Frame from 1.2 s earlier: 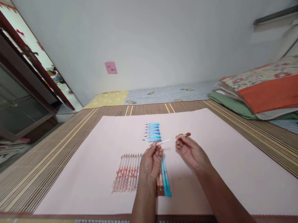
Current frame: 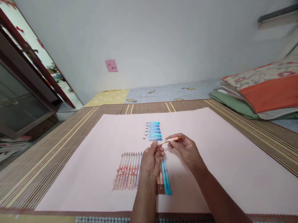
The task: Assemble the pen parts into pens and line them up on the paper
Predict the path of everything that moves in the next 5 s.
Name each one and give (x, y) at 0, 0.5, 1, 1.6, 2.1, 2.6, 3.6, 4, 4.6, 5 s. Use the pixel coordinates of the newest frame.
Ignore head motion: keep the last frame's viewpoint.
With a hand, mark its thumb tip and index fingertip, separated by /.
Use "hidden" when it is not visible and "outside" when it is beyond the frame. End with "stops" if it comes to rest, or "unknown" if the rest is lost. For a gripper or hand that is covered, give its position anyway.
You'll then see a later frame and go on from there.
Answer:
left hand: (157, 139)/(160, 144) (160, 140)/(161, 144) (163, 141)/(163, 144) (166, 143)/(165, 142) (163, 142)/(164, 145) (163, 142)/(163, 146) (164, 142)/(162, 143) (168, 144)/(165, 142) (170, 145)/(169, 143) (164, 142)/(163, 144)
right hand: (171, 141)/(170, 138) (171, 143)/(169, 140) (166, 144)/(166, 142) (168, 140)/(171, 147) (166, 144)/(166, 142) (167, 143)/(163, 138) (170, 140)/(167, 139) (174, 136)/(169, 142) (171, 137)/(171, 145) (169, 139)/(165, 140)

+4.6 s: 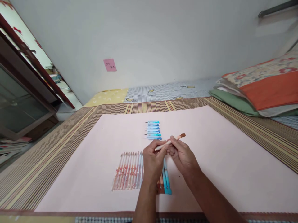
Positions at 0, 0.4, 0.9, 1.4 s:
left hand: (169, 144)/(168, 143) (163, 141)/(162, 143) (169, 143)/(167, 144) (167, 143)/(166, 144)
right hand: (170, 136)/(170, 144) (169, 138)/(165, 139) (171, 136)/(169, 142) (171, 136)/(168, 143)

